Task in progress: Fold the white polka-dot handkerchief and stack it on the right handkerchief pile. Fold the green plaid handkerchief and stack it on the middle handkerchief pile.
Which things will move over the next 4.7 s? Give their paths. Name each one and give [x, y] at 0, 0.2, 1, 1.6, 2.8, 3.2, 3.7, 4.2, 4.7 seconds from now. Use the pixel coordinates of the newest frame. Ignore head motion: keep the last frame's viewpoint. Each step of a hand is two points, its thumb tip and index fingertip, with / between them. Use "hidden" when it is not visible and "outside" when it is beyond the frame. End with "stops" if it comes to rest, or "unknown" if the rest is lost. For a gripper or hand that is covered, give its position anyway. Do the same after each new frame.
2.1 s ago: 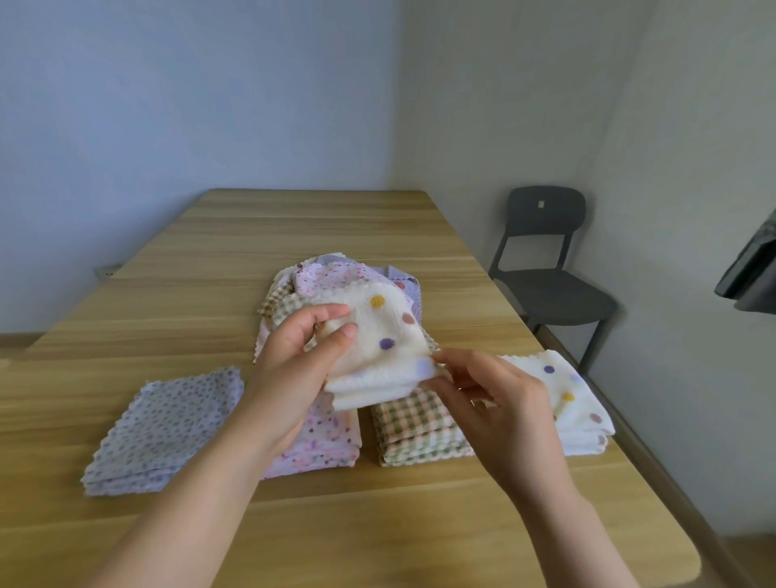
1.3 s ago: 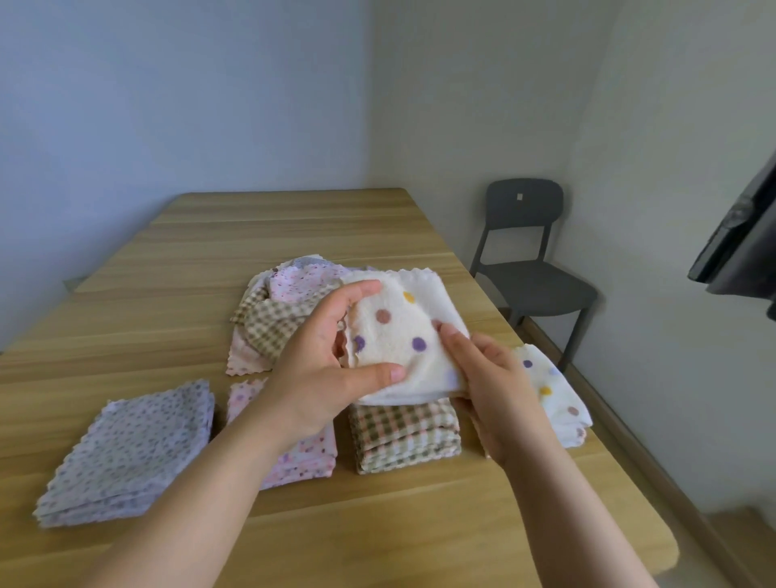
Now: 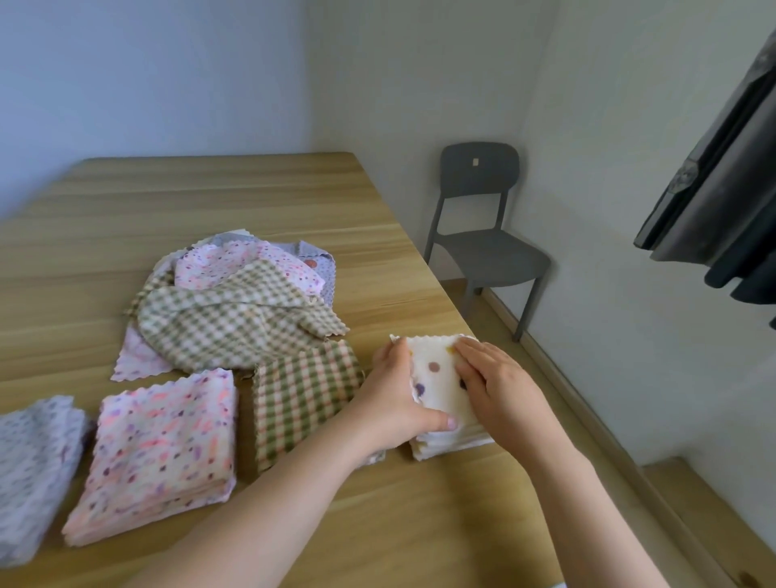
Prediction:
white polka-dot handkerchief: [440, 378] [442, 371] [472, 371] stops
green plaid handkerchief: [236, 318] [236, 318] [236, 318] [244, 320] [239, 295] [239, 388] [163, 459] [130, 481] [49, 516]
left hand: [459, 419]/[406, 334] [440, 395]/[415, 341] [206, 296]/[204, 289] [259, 261]/[265, 225] [99, 148]/[65, 134] [104, 225]/[98, 227] [132, 323]/[152, 321] [82, 340]/[138, 362] [2, 354]/[7, 391]
right hand: [467, 365]/[465, 362] [465, 354]/[458, 345] [299, 290]/[304, 288] [274, 262]/[277, 267] [387, 93]/[422, 193] [389, 223]/[402, 264] [190, 354]/[211, 380] [158, 360]/[131, 313] [85, 347]/[96, 343]

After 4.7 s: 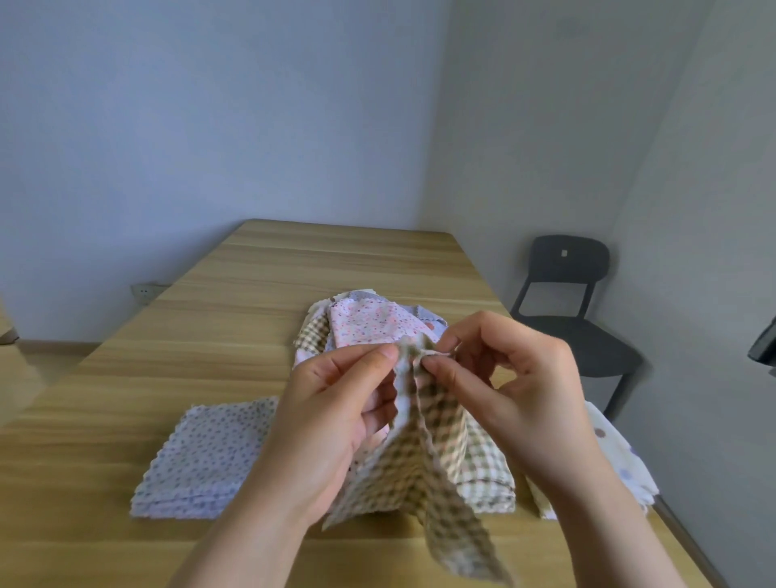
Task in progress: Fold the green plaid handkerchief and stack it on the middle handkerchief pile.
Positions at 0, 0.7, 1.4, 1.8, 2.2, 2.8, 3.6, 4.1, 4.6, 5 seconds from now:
green plaid handkerchief: [415, 455] [405, 483] [388, 445] [405, 433] [429, 443] [440, 479] [453, 430] [464, 411] [451, 410] [457, 442]
left hand: [398, 358]/[417, 378] [428, 337]/[450, 367] [365, 313]/[370, 354] [368, 322]/[392, 342] [382, 316]/[404, 327] [439, 341]/[431, 332] [408, 448]/[396, 443] [417, 453]/[413, 452] [385, 428]/[377, 419] [357, 444]/[347, 462]
right hand: [424, 361]/[442, 360] [428, 356]/[447, 363] [464, 371]/[474, 389] [475, 363]/[476, 369] [505, 350]/[498, 352] [454, 349]/[457, 353] [491, 300]/[492, 307] [498, 295]/[494, 302] [536, 303]/[522, 304] [550, 330]/[544, 334]

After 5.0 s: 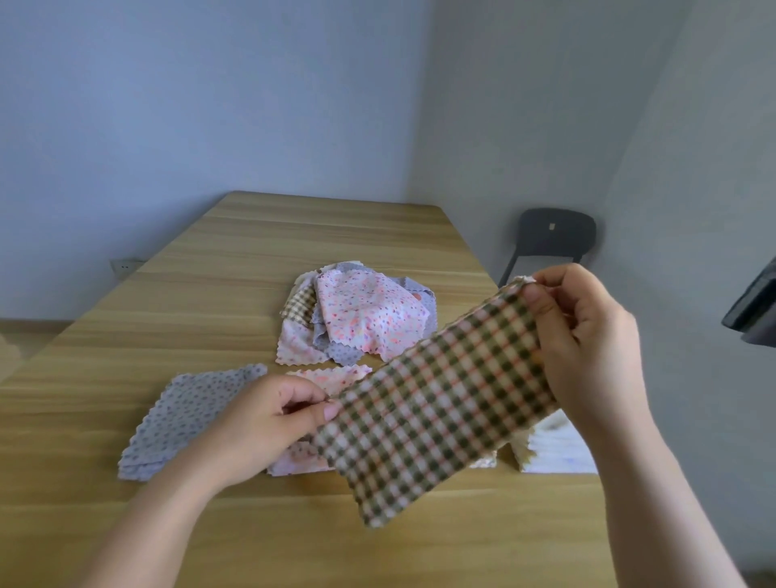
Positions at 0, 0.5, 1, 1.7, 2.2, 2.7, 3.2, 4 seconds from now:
green plaid handkerchief: [439, 398] [416, 386] [427, 384] [392, 383] [387, 407] [393, 434] [406, 438] [465, 359]
left hand: [342, 404]/[334, 422] [294, 328]/[301, 352] [331, 306]/[324, 327] [382, 348]/[379, 377] [370, 355]/[366, 388] [388, 364]/[373, 405] [371, 381]/[366, 361] [437, 354]/[442, 319]
right hand: [532, 289]/[526, 294] [544, 323]/[535, 334] [536, 335]/[528, 352] [437, 354]/[427, 343] [410, 375]/[426, 377] [395, 366]/[410, 370] [445, 379]/[449, 386] [501, 341]/[490, 360]

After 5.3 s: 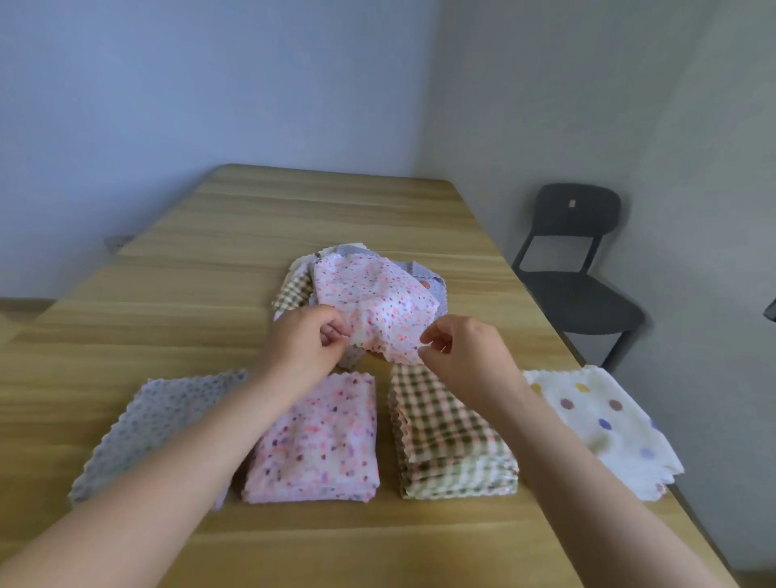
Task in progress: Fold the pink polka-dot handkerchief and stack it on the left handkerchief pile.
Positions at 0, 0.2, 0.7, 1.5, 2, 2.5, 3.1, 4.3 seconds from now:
pink polka-dot handkerchief: [376, 303] [376, 303] [360, 294] [408, 252] [444, 420] [407, 468] [380, 479] [372, 529]
left hand: [340, 344]/[350, 339] [336, 334]/[339, 316] [337, 333]/[336, 330] [308, 161]/[317, 165] [336, 224]/[317, 268] [360, 341]/[365, 334] [366, 346]/[369, 335] [388, 374]/[402, 384]
right hand: [426, 343]/[423, 335] [387, 340]/[388, 328] [374, 336]/[379, 332] [506, 146]/[492, 152] [590, 260]/[610, 318] [495, 358]/[490, 327] [432, 384]/[437, 391] [407, 368]/[418, 366]

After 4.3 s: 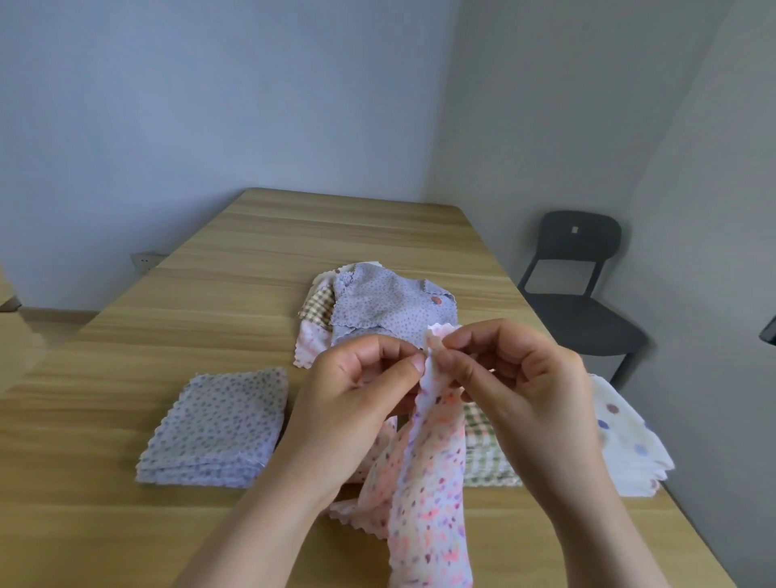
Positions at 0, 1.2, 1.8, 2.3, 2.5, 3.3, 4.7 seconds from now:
pink polka-dot handkerchief: [418, 467] [403, 422] [421, 429] [436, 424] [451, 421] [488, 424] [441, 404]
left hand: [421, 362]/[433, 369] [373, 310]/[380, 314] [448, 318]/[452, 319] [425, 372]/[410, 373] [419, 403]/[407, 402] [420, 442]/[418, 440] [322, 320]/[311, 367]
right hand: [438, 356]/[447, 353] [489, 351]/[486, 346] [477, 336]/[471, 302] [484, 306]/[479, 314] [492, 296]/[488, 303] [559, 285]/[548, 287] [571, 351]/[565, 372]

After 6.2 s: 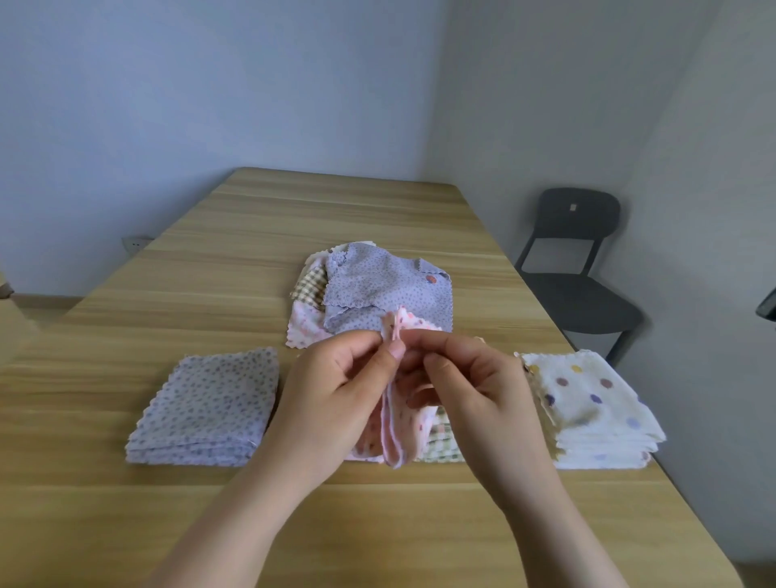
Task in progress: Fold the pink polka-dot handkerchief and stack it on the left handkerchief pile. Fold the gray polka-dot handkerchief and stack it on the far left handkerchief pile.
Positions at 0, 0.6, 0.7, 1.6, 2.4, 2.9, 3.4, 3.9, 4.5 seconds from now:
pink polka-dot handkerchief: [403, 390] [358, 374] [353, 373] [334, 392] [336, 401] stops
gray polka-dot handkerchief: [386, 285] [386, 285] [386, 285] [386, 285] [386, 285] [380, 271] [381, 252] [422, 245] [438, 331]
left hand: [399, 337]/[403, 374] [313, 320]/[333, 331] [300, 322]/[304, 353] [299, 361]/[297, 335] [329, 305]/[335, 299] [349, 302]/[347, 299] [341, 240]/[344, 246] [330, 138]/[314, 171] [351, 215]/[345, 251]
right hand: [434, 358]/[398, 343] [407, 350]/[411, 397] [400, 342]/[407, 383] [361, 381]/[352, 357] [390, 305]/[389, 295] [373, 301]/[379, 291] [429, 260]/[432, 272] [518, 175]/[543, 196] [539, 231]/[516, 242]

